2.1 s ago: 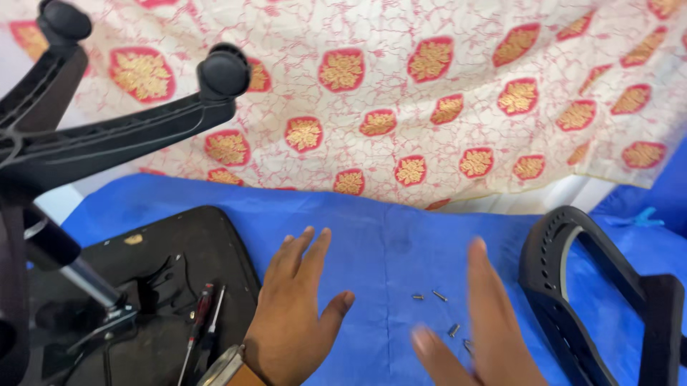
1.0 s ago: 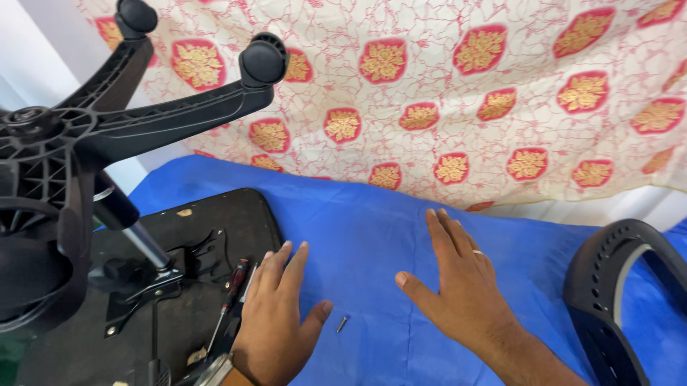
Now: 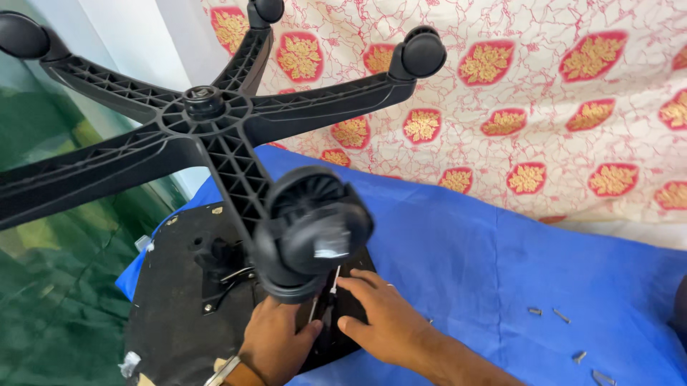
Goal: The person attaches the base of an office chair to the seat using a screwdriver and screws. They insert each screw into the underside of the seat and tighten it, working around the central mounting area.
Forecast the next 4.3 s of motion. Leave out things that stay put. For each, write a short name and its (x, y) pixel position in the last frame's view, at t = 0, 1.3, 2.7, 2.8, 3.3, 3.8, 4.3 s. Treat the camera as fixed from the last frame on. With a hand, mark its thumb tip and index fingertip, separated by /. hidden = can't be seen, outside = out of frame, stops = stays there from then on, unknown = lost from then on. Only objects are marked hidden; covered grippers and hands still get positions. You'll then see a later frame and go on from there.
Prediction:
black-handled screwdriver: (332, 295) (360, 302) outside outside outside outside outside
red-handled screwdriver: (317, 300) (342, 290) outside outside outside outside outside
black plastic loop armrest: (681, 311) (681, 311) (681, 311) (681, 311) (681, 311) outside outside
small metal screw: hidden hidden (571, 311) (592, 317) outside outside outside
left hand: (316, 324)/(309, 294) (349, 311)/(348, 319) (611, 368)/(606, 340) outside/(630, 345) outside outside outside
right hand: (344, 324)/(342, 279) (355, 335)/(370, 307) outside outside outside outside outside

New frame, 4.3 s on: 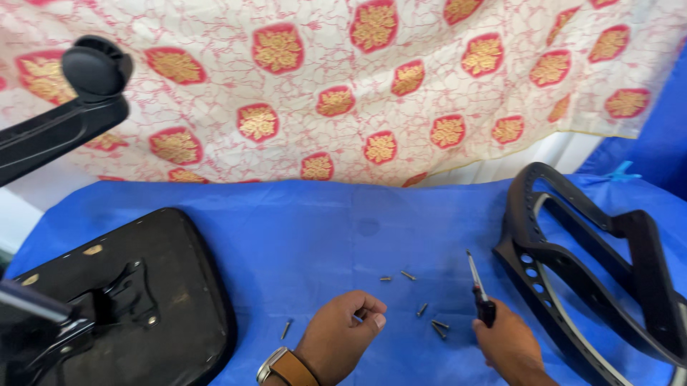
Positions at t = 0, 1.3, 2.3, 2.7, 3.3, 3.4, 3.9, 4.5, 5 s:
black office chair seat with wheeled base: (27, 298) (27, 298) (49, 227) (61, 237) (68, 222) (64, 224) (72, 236) (107, 251) (5, 255)
black-handled screwdriver: (484, 300) (123, 273) outside hidden hidden hidden hidden (43, 259) (13, 355)
red-handled screwdriver: (477, 292) (229, 333) stops
left hand: (380, 320)/(379, 315) (2, 339)/(2, 333) outside outside outside outside outside/(17, 355) (22, 368)/(13, 348) outside
right hand: (477, 322)/(485, 307) (106, 285)/(113, 292) outside outside outside outside outside/(16, 200) (14, 272)/(59, 257) (5, 375)/(36, 347)

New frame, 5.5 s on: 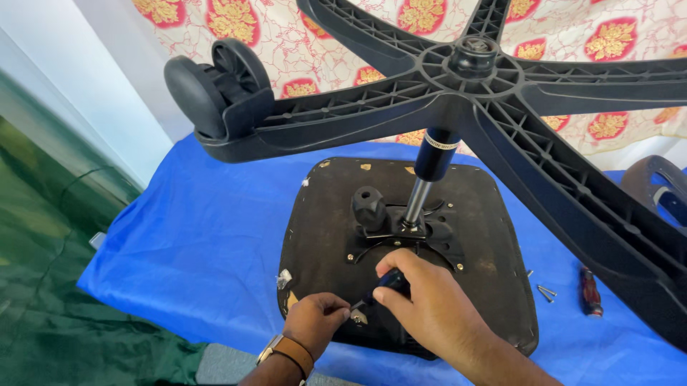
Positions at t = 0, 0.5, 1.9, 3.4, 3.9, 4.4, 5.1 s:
black-handled screwdriver: (382, 287) (373, 298) (353, 300) (375, 301) (354, 314) (360, 301) (359, 302)
left hand: (347, 314)/(346, 307) (353, 326)/(351, 321) (351, 328)/(350, 323) (354, 328)/(355, 326) (352, 327)/(354, 324) stops
right hand: (377, 295)/(385, 272) (373, 297)/(380, 278) (345, 310)/(354, 289) (370, 297)/(391, 280) (361, 327)/(357, 306) (352, 305)/(364, 289) (341, 296)/(347, 302)

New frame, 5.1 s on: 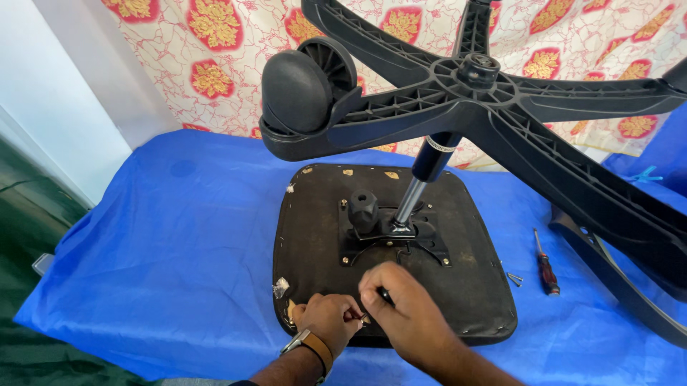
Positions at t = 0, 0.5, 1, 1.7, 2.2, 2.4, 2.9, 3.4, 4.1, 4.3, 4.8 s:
black-handled screwdriver: (382, 296) (369, 306) (365, 299) (375, 297) (376, 293) (374, 289) hidden hidden (372, 293) hidden hidden
right hand: (365, 292)/(370, 298) (358, 267)/(361, 288) (352, 304)/(369, 288) (370, 272)/(394, 266) (369, 276)/(385, 264) (370, 289)/(370, 272) (363, 290)/(361, 265) (364, 280)/(386, 275) (370, 301)/(362, 276) (365, 290)/(378, 273) (367, 290)/(383, 272)

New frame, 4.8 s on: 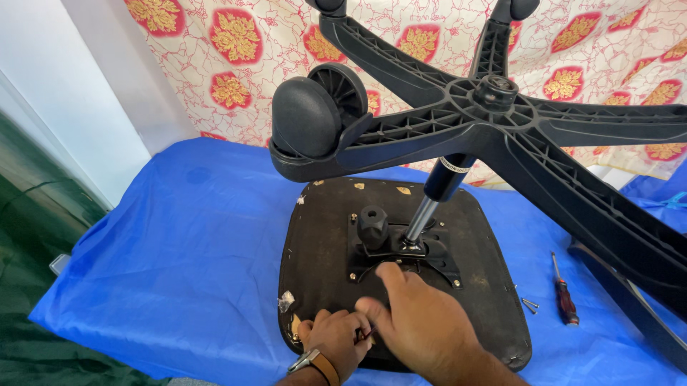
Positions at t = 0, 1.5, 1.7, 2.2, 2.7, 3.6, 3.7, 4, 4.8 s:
black-handled screwdriver: hidden (383, 324) (380, 325) (387, 318) (393, 312) (382, 314) (380, 314) (377, 312) (379, 322)
right hand: (375, 310)/(392, 292) (382, 310)/(404, 299) (378, 312)/(378, 278) (368, 301)/(388, 282) (394, 306)/(405, 287) (371, 323)/(369, 301) (361, 312)/(379, 285) (371, 322)/(369, 295) (378, 308)/(398, 300)

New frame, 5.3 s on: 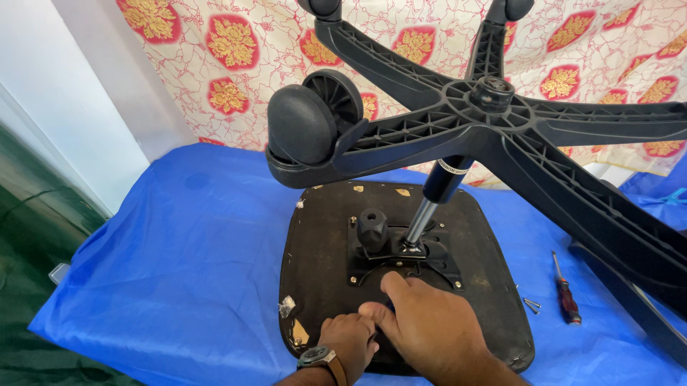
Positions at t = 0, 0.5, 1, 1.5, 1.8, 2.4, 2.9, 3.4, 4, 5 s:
black-handled screwdriver: (388, 308) (383, 321) (388, 308) (379, 296) (380, 297) (380, 303) (383, 311) (393, 306) (392, 304) (382, 323)
right hand: (376, 315)/(397, 303) (381, 306)/(386, 285) (364, 319)/(376, 277) (363, 310)/(373, 279) (373, 307)/(365, 273) (364, 318)/(373, 273) (366, 319)/(379, 301) (374, 307)/(402, 298) (376, 311)/(403, 303) (383, 324)/(385, 307)

